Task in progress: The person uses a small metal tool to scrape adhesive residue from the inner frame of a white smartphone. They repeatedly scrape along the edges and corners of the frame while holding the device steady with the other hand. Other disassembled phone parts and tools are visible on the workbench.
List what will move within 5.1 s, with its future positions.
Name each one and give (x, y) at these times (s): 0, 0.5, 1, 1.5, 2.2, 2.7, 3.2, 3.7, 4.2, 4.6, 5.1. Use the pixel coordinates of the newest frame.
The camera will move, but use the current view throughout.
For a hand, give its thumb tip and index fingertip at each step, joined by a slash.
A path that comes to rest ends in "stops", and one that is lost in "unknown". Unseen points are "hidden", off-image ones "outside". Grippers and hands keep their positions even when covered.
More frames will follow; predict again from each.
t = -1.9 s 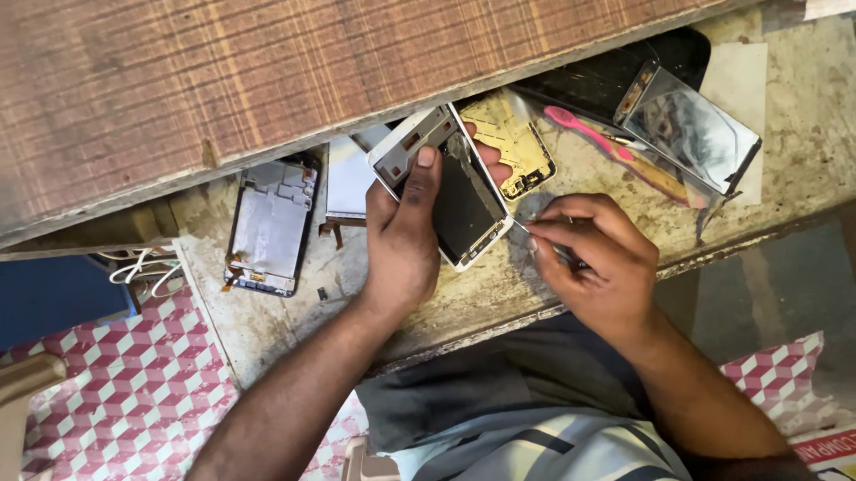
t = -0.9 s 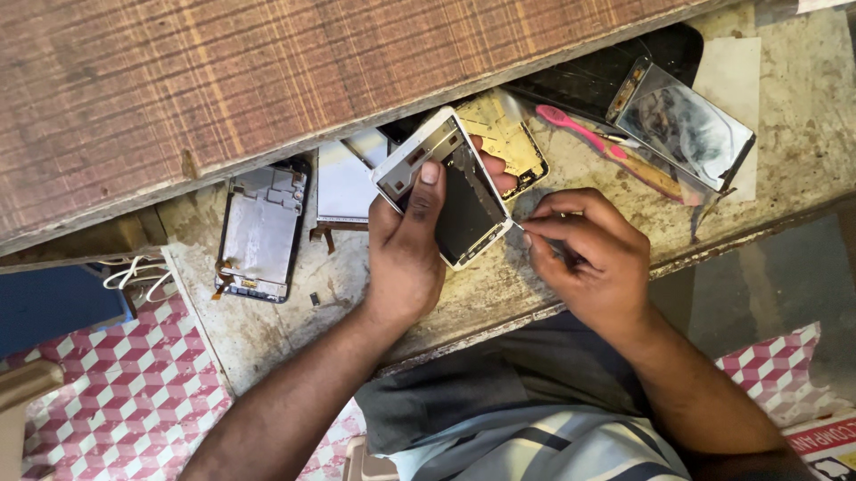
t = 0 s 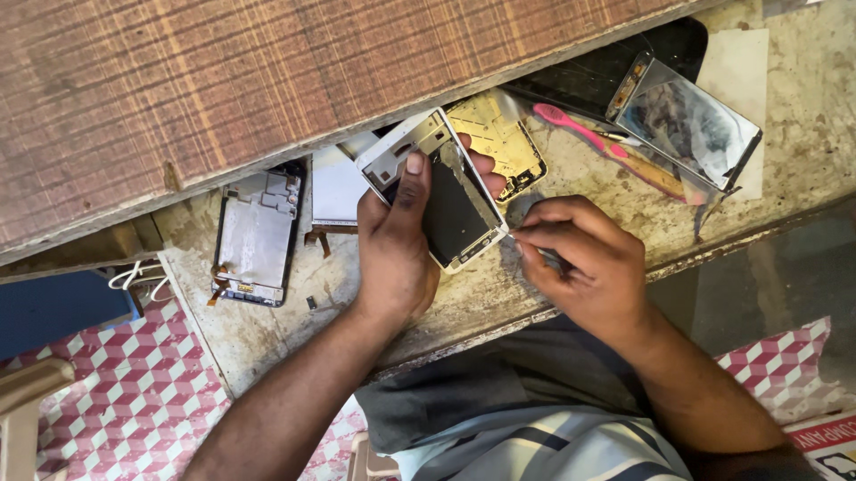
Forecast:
white smartphone frame: (435, 191) (475, 270) (387, 284) (429, 222) (460, 215) (447, 230) (470, 221) (483, 198) (500, 182) (498, 184) (481, 183)
small metal scraping tool: (539, 249) (638, 328) (571, 328) (536, 256) (541, 252) (519, 261) (530, 247) (558, 225) (561, 215) (573, 211) (550, 211)
left hand: (417, 159)/(467, 147) (433, 219)/(492, 204) (351, 241)/(422, 209) (410, 190)/(470, 170) (444, 187)/(496, 165) (441, 213)/(491, 192) (469, 215)/(499, 189) (477, 175)/(516, 163) (493, 153)/(534, 152) (487, 151)/(530, 149) (475, 156)/(512, 149)
right hand: (528, 246)/(527, 232) (622, 324)/(633, 287) (549, 332)/(555, 305) (567, 258)/(541, 230) (563, 257)/(546, 239) (543, 267)/(522, 245) (555, 258)/(533, 230) (575, 235)/(555, 219) (588, 220)/(563, 206) (587, 222)/(571, 204) (574, 223)/(554, 201)

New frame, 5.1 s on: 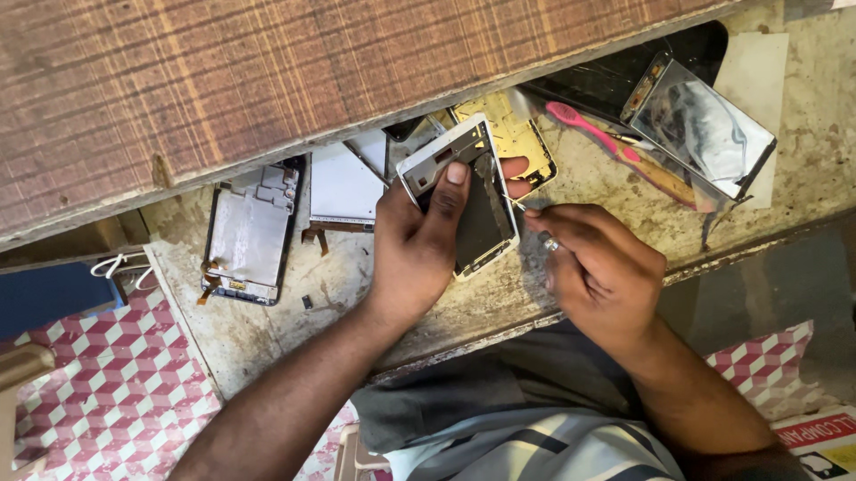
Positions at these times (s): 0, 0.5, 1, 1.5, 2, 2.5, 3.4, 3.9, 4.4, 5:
white smartphone frame: (460, 195) (467, 184) (479, 165) (493, 159) (487, 157) (491, 150) (485, 182) (432, 235) (359, 265) (379, 241)
small metal scraping tool: (536, 226) (538, 225) (554, 200) (559, 199) (562, 193) (559, 187) (564, 225) (544, 291) (516, 317) (504, 288)
left hand: (453, 165)/(496, 155) (462, 149)/(505, 149) (476, 130)/(519, 131) (492, 138)/(528, 115) (488, 127)/(521, 129) (490, 118)/(521, 120) (475, 146)/(517, 142) (392, 186)/(466, 178) (316, 222)/(399, 199) (363, 213)/(416, 177)
right hand: (563, 239)/(542, 216) (575, 232)/(543, 207) (584, 216)/(561, 183) (586, 214)/(568, 174) (584, 201)/(560, 176) (586, 193)/(559, 172) (576, 229)/(558, 202) (556, 278)/(543, 257) (506, 303)/(500, 290) (501, 283)/(507, 279)

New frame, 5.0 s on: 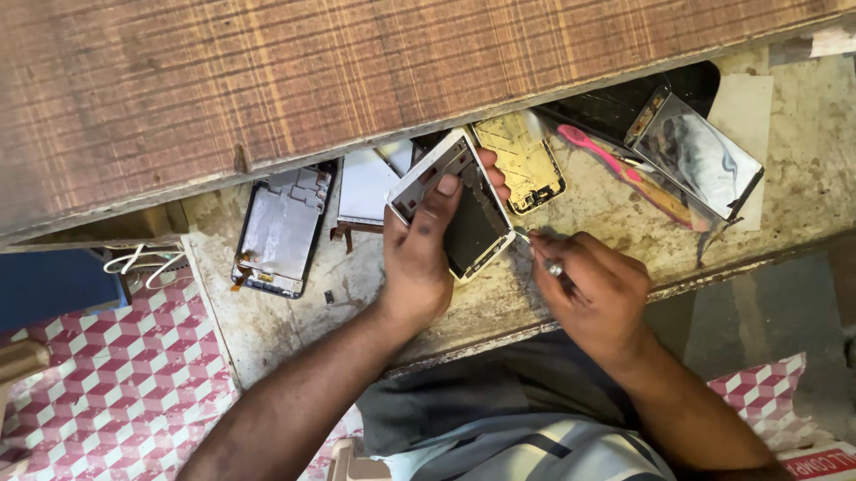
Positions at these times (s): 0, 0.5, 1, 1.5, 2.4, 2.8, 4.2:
white smartphone frame: (452, 204) (461, 189) (469, 191) (471, 193) (480, 201) (481, 202) (471, 223)
small metal scraping tool: (540, 253) (546, 236) (549, 240) (551, 243) (556, 253) (557, 254) (553, 285)
left hand: (447, 178)/(480, 158) (445, 152)/(484, 148) (455, 151)/(492, 150) (459, 151)/(500, 154) (471, 157)/(510, 161) (472, 159)/(508, 157) (453, 174)/(491, 167)
right hand: (537, 249)/(544, 244) (541, 238)/(545, 224) (543, 241)/(546, 226) (545, 245)/(545, 224) (556, 252)/(541, 227) (559, 257)/(547, 230) (572, 279)/(555, 248)

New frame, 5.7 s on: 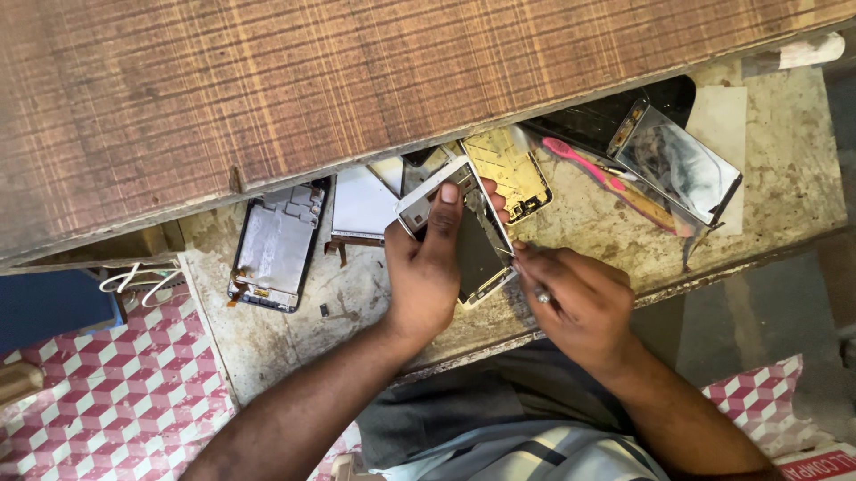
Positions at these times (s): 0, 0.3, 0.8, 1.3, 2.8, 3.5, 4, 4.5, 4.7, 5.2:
white smartphone frame: (457, 230) (446, 227) (453, 229) (464, 227) (454, 236) (436, 243) (457, 239) (448, 241) (467, 255) (579, 319)
small metal scraping tool: (528, 274) (534, 274) (535, 278) (549, 274) (546, 295) (536, 338) (593, 284) (596, 296) (605, 296) (662, 290)
left hand: (447, 190)/(482, 188) (431, 187)/(466, 178) (437, 188)/(473, 181) (449, 184)/(488, 182) (434, 185)/(471, 178) (415, 195)/(453, 185) (457, 196)/(492, 196) (446, 198)/(480, 191) (488, 213)/(507, 215) (613, 276)/(631, 254)
right hand: (519, 263)/(520, 248) (546, 276)/(522, 246) (557, 281)/(524, 245) (535, 268)/(535, 256) (551, 285)/(537, 263) (519, 310)/(527, 300) (573, 284)/(562, 248) (566, 285)/(566, 225) (566, 278)/(575, 228) (625, 269)/(642, 200)

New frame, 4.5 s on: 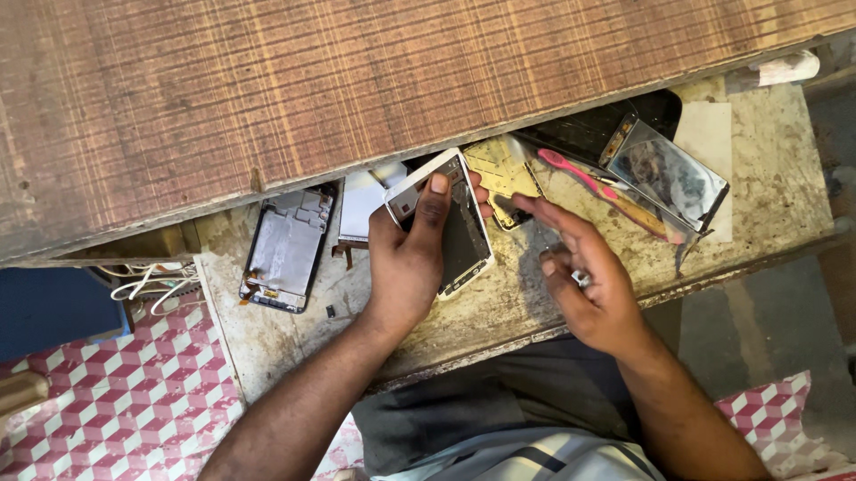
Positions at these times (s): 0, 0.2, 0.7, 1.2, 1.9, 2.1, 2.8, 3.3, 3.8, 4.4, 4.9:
white smartphone frame: (440, 222) (457, 237) (553, 288) (523, 264) (491, 223) (501, 233) (484, 208) (481, 212) (475, 237) (474, 261) (434, 238)
small metal scraping tool: (570, 271) (579, 273) (630, 268) (654, 270) (648, 246) (658, 263) (651, 251) (679, 258) (672, 268) (656, 296) (618, 303)
left hand: (438, 182)/(468, 179) (475, 198)/(494, 204) (580, 247)/(599, 233) (555, 202)/(561, 189) (525, 185)/(517, 169) (533, 187)/(524, 173) (531, 186)/(528, 179) (522, 197)/(523, 190) (496, 211)/(505, 203) (489, 223)/(494, 205) (450, 202)/(463, 193)
right hand: (545, 262)/(543, 209) (545, 257)/(553, 213) (598, 251)/(611, 189) (627, 259)/(640, 190) (621, 250)/(623, 207) (630, 260)/(653, 207) (629, 245)/(621, 214) (651, 249)/(631, 241) (642, 254)/(619, 251) (625, 274)/(613, 259) (587, 285)/(591, 284)

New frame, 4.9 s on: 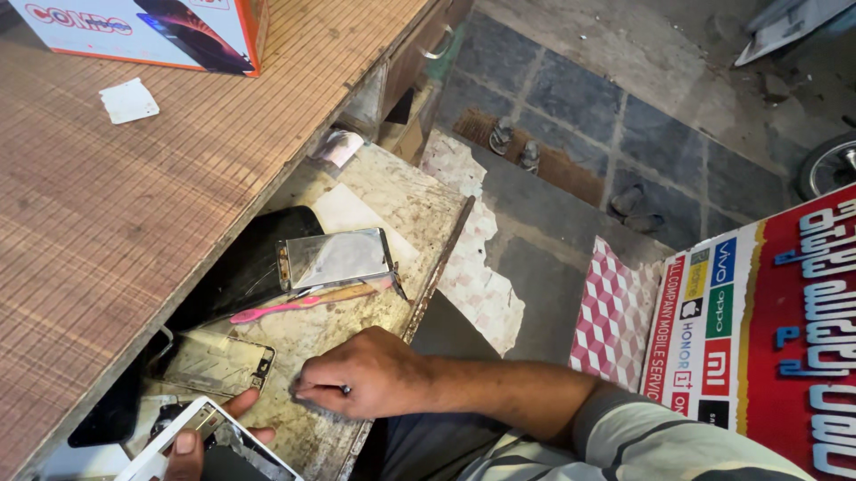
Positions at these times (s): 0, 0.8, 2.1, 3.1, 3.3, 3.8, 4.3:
white smartphone frame: (214, 458) outside (166, 467) (136, 439) (150, 436) (139, 456) (177, 428)
small metal scraping tool: (338, 389) (319, 373) (298, 388) (252, 400) (257, 395) (247, 403) (269, 394)
left hand: (191, 424)/(220, 393) (158, 445)/(193, 418) (128, 435)/(169, 410) (89, 429)/(131, 389) (113, 428)/(132, 402) (88, 451)/(114, 413) (137, 424)/(174, 397)
right hand: (304, 402)/(307, 398) (314, 399)/(275, 365) (283, 400)/(262, 386) (260, 398)/(244, 391) (262, 396)/(244, 389) (257, 406)/(238, 398) (281, 393)/(254, 387)

